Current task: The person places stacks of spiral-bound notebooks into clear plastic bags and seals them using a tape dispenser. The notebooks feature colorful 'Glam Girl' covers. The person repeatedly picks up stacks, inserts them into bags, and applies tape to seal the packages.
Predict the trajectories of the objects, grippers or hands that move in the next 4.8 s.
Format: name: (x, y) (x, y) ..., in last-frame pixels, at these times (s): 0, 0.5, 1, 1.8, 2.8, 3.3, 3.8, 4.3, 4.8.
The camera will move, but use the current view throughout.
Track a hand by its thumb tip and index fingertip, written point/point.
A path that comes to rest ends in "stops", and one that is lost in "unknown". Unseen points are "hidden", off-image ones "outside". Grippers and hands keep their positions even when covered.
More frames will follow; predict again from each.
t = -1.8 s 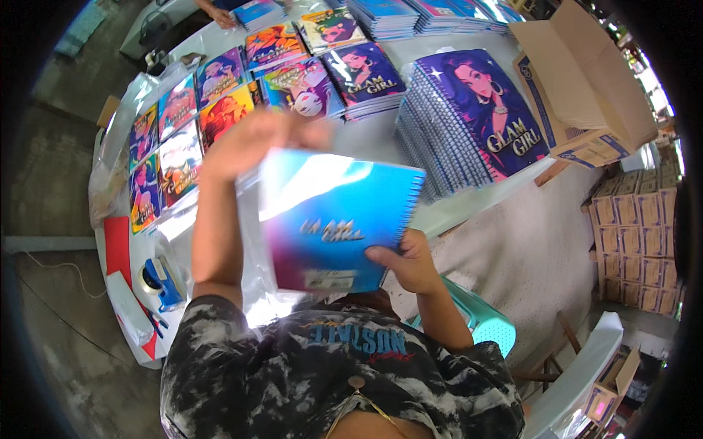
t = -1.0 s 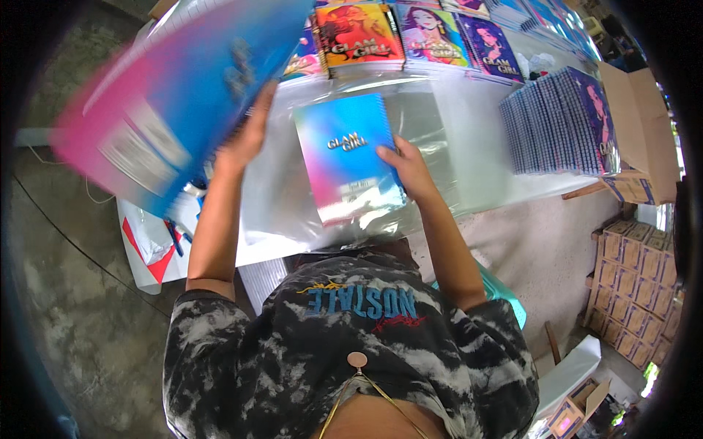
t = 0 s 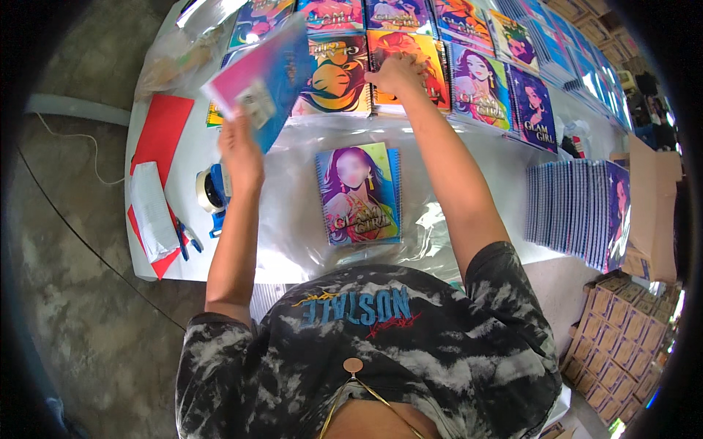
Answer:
red and yellow Glam Girl notebook: (406, 71) (383, 203) hidden hidden hidden hidden hidden hidden hidden
Glam Girl notebook with orange face: (264, 86) (321, 173) (350, 178) (350, 178) (350, 178) (350, 178) hidden hidden hidden
purple rainbow Glam Girl notebook: (253, 82) (253, 82) (246, 85) (351, 207) (351, 207) (351, 207) hidden hidden hidden
pink and blue Glam Girl notebook: (332, 13) (332, 13) (332, 13) (332, 13) hidden hidden (352, 238) (346, 255) hidden
purple rainbow Glam Girl notebook: (261, 22) (261, 22) (261, 22) (273, 14) (336, 9) outside (326, 168) (186, 151) (338, 197)
lavender Glam Girl notebook: (398, 14) (398, 14) (398, 14) (398, 14) (430, 4) (433, 5) (511, 41) (346, 200) hidden
left hand: (238, 110)/(248, 103) (327, 231)/(333, 214) (255, 114)/(252, 95) (283, 42)/(276, 23) outside/(293, 4) outside (305, 185)/(302, 186) (201, 204)/(193, 191) (371, 218)/(384, 204)
right hand: (366, 77)/(399, 56) (393, 171)/(378, 148) (409, 186)/(403, 149) (432, 48)/(431, 37) (433, 23)/(428, 20) (432, 25)/(428, 22) (504, 56)/(504, 39) (394, 186)/(365, 176) (450, 79)/(440, 58)

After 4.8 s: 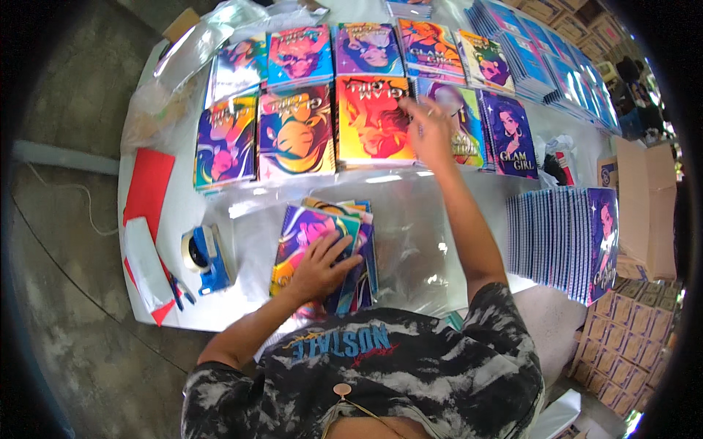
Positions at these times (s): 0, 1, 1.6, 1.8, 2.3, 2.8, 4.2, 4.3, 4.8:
purple rainbow Glam Girl notebook: (313, 252) (335, 242) hidden hidden hidden hidden hidden hidden hidden
orange and pink Glam Girl notebook: (431, 49) (324, 209) (325, 256) (339, 247) (327, 206) hidden hidden hidden hidden
Glam Girl notebook with blue-pink back: (485, 60) (492, 65) (415, 91) (276, 242) (320, 271) hidden hidden hidden hidden
stack of Glam Girl spiral notebooks: hidden hidden hidden hidden hidden (336, 287) (335, 241) stops
left hand: (345, 271)/(356, 258) (293, 253)/(289, 241) (303, 243)/(289, 214) (249, 226)/(255, 207) (314, 259)/(299, 236) (328, 304)/(294, 244) (303, 251)/(283, 252) (271, 247)/(255, 239) (259, 238)/(249, 231)
right hand: (417, 121)/(404, 101) (491, 79)/(487, 63) (479, 123)/(482, 95) (377, 255)/(372, 220) (336, 258)/(348, 236) (344, 302)/(383, 246) (374, 242)/(389, 253) (413, 243)/(426, 241) (425, 243)/(443, 235)

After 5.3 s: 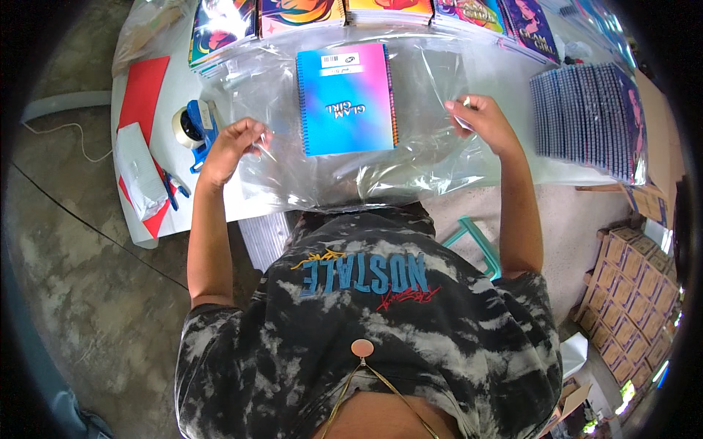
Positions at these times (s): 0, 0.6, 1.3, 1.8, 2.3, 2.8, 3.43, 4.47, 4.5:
stack of Glam Girl spiral notebooks: (347, 99) (349, 110) (357, 108) (361, 108) (362, 107) (356, 106) stops
left hand: (260, 129)/(267, 134) (366, 137)/(366, 126) (328, 9)/(330, 1) (345, 17)/(323, 18) (320, 17)/(315, 10) (343, 106)/(337, 71) (368, 211)/(373, 198) (291, 108)/(295, 118) (328, 102)/(325, 115)
right hand: (447, 106)/(451, 119) (359, 119)/(366, 126) (345, 123)/(356, 125) (355, 122)/(364, 122) (351, 121)/(361, 121) (330, 120)/(340, 121) (337, 133)/(341, 134) (349, 133)/(337, 77) (349, 133)/(337, 77)

